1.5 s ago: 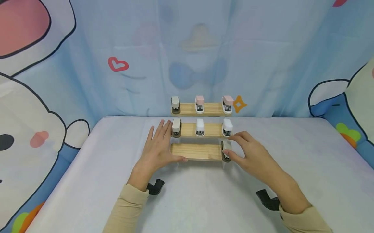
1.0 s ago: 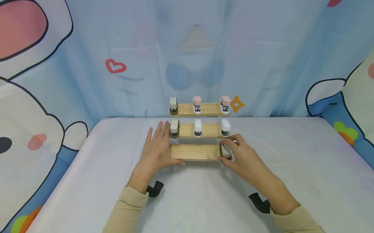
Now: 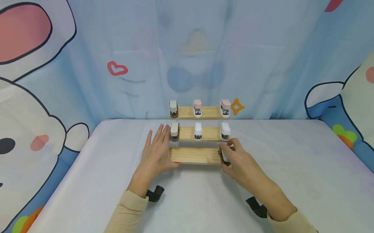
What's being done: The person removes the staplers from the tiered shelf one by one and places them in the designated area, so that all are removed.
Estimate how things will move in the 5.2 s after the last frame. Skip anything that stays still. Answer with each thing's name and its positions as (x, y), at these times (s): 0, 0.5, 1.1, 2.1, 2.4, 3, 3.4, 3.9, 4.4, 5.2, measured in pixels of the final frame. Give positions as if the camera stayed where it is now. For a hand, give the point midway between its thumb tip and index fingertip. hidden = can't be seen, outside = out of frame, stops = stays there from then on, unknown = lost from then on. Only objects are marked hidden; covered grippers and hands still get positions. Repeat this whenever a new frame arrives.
beige and olive mini stapler: (224, 155) (226, 157) (246, 148) (248, 141) (248, 142) (247, 147) (246, 148) stops
right hand: (229, 155) (233, 156) (251, 147) (254, 140) (253, 141) (255, 148) (253, 149) (253, 149) (257, 132) (232, 129)

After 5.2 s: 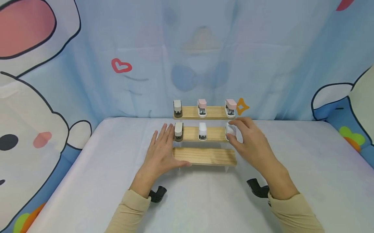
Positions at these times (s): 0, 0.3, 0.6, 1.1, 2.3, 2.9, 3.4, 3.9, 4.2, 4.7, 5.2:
white mini stapler: (230, 131) (230, 132) (231, 132) (233, 133) (255, 136) (266, 138) (269, 142) (267, 147) (265, 149) stops
right hand: (237, 130) (234, 131) (233, 132) (237, 133) (257, 134) (268, 137) (271, 141) (271, 146) (269, 148) (270, 150) (269, 147)

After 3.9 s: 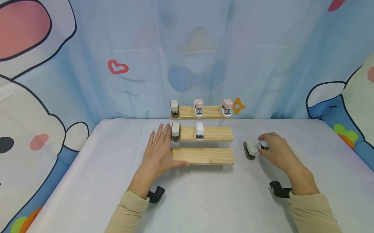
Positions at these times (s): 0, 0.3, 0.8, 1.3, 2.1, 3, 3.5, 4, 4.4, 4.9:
right hand: (267, 144) (266, 146) (267, 149) (266, 146) (247, 134) (219, 132) (210, 132) (203, 132) (205, 132) (206, 133)

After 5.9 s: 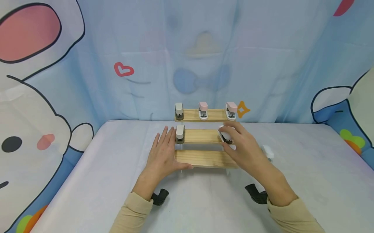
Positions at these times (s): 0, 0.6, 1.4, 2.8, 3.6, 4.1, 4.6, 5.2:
white mini stapler: (226, 135) (241, 136) (268, 137) (286, 146) (282, 153) stops
right hand: (230, 137) (245, 137) (270, 136) (287, 145) (285, 151) (286, 148) (287, 139) (269, 135)

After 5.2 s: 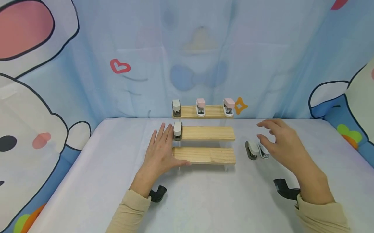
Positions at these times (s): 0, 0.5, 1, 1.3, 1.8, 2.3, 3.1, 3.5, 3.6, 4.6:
beige and olive mini stapler: (178, 131) (178, 131) (178, 131) (178, 131) (178, 131) (178, 131) (183, 133) (188, 133) (191, 132) (209, 133)
right hand: (266, 131) (237, 133) (214, 135) (203, 133) (190, 131) (185, 132) (191, 133) (196, 132) (198, 132) (214, 132)

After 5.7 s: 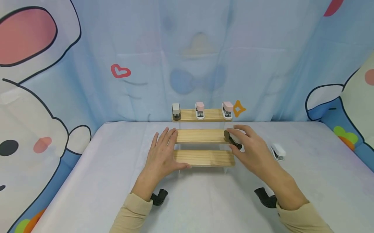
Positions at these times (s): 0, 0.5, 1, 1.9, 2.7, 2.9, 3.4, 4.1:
beige and olive mini stapler: (233, 139) (246, 143) (256, 148) (261, 161) (258, 167) (257, 168) stops
right hand: (237, 137) (250, 141) (259, 146) (262, 159) (259, 167) (260, 167) (260, 167) (262, 153)

